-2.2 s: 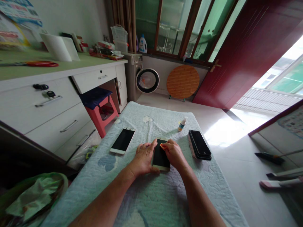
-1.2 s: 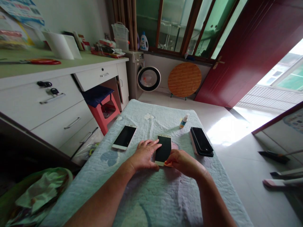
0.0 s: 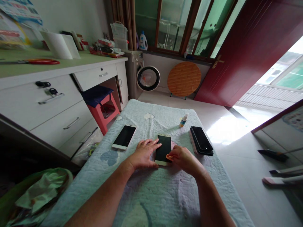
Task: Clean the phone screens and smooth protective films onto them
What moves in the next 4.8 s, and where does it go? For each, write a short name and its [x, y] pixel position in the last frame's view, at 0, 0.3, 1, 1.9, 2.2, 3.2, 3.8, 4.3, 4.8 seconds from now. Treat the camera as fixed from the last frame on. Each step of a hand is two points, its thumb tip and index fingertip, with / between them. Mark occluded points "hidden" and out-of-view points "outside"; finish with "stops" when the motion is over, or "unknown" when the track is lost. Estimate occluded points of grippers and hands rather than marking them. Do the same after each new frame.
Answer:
orange cleaning cloth: [169, 157] [165, 150] hidden hidden [156, 153] [155, 153] [155, 158] [155, 162] [162, 162]
right hand: [170, 157]/[168, 161] [169, 151]/[164, 155] [157, 152]/[153, 153] [154, 156]/[152, 155] [155, 155]/[154, 154] [156, 155]/[154, 155] [153, 161]/[153, 164] [153, 161]/[155, 166] [164, 159]/[160, 165]

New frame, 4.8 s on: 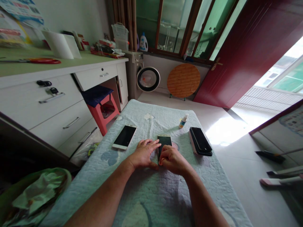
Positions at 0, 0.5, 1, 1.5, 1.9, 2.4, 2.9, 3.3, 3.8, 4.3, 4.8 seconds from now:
orange cleaning cloth: [161, 162] [166, 144] [172, 145] [177, 160] [176, 152] [172, 149] [174, 158] [176, 163] [164, 154] [163, 159] [158, 161]
right hand: [164, 160]/[160, 165] [167, 145]/[163, 147] [173, 145]/[171, 146] [176, 153]/[174, 156] [176, 143]/[174, 143] [171, 148]/[171, 146] [174, 154]/[172, 157] [172, 158]/[173, 161] [165, 156]/[163, 157] [163, 158]/[162, 164] [159, 159]/[159, 161]

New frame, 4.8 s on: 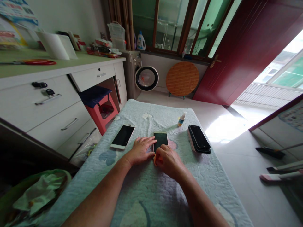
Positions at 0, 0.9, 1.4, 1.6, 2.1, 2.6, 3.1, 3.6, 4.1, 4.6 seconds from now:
orange cleaning cloth: [156, 160] [165, 158] [157, 160] [160, 159] [166, 160] [155, 161] [166, 158] [158, 160] [158, 161] [168, 158]
right hand: [157, 158]/[157, 159] [165, 155]/[164, 156] [156, 155]/[156, 156] [159, 155]/[160, 156] [166, 156]/[164, 157] [155, 157]/[154, 155] [165, 156]/[165, 156] [158, 157]/[157, 156] [157, 156]/[157, 155] [168, 156]/[166, 157]

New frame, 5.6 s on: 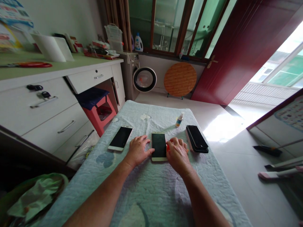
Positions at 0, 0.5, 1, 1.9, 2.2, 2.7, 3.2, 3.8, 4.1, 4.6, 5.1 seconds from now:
gold-framed smartphone: [159, 147] [159, 146] [159, 146] [157, 146] [157, 146] [158, 145] [159, 144] [159, 139] stops
orange cleaning cloth: [169, 149] [184, 151] stops
left hand: [152, 149]/[150, 142] [154, 150]/[152, 143] [154, 149]/[153, 142] [157, 145]/[155, 138] [151, 140]/[148, 136] [153, 142]/[152, 138] [159, 147]/[158, 146] [160, 147]/[159, 142] [160, 147]/[159, 141] stops
right hand: [169, 149]/[167, 147] [164, 150]/[166, 149] [162, 149]/[165, 148] [159, 150]/[163, 147] [160, 150]/[163, 148] [159, 151]/[163, 149] [159, 150]/[162, 148] [157, 150]/[163, 139] [156, 152]/[163, 138] [156, 153]/[163, 134] [162, 150]/[166, 132]

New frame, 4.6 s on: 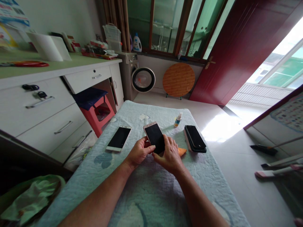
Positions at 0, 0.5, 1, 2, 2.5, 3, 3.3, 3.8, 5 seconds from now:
gold-framed smartphone: [156, 138] [157, 138] [180, 129] [196, 136] stops
white smartphone: [119, 138] [119, 138] [119, 138] [119, 138] [119, 138] [119, 138] [120, 138] [120, 137] [148, 145]
orange cleaning cloth: [182, 151] [182, 151] [182, 151] [182, 151] [182, 151] [171, 150] [169, 148] [168, 151] [167, 145]
left hand: [158, 147]/[157, 140] [158, 147]/[158, 140] [158, 147]/[156, 141] [158, 147]/[156, 141] [153, 143]/[152, 139] [133, 136]/[129, 129] [130, 139]/[125, 130] [128, 137]/[120, 130] [151, 150]/[149, 135]
right hand: [155, 153]/[162, 134] [160, 151]/[164, 132] [177, 138]/[185, 127] [192, 139]/[200, 134] [192, 137]/[203, 130] [167, 151]/[172, 142] [169, 150]/[169, 148] [170, 144]/[168, 144] [166, 147]/[169, 148]

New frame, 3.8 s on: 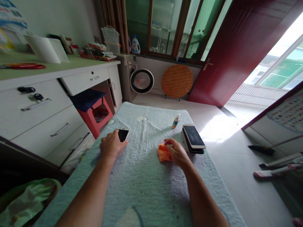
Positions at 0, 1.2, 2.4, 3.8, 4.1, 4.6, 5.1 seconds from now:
white smartphone: [118, 139] [146, 147] [154, 156] stops
orange cleaning cloth: [165, 153] [164, 147] [157, 146] [157, 147] [157, 147] [156, 146] [154, 154]
left hand: [126, 139]/[118, 132] [149, 152]/[147, 137] [154, 175]/[155, 143] stops
right hand: [168, 146]/[166, 146] [163, 149]/[167, 149] [162, 152]/[157, 150] [160, 150]/[157, 150] [160, 151]/[156, 145] [157, 148]/[154, 149] [157, 154]/[154, 156]

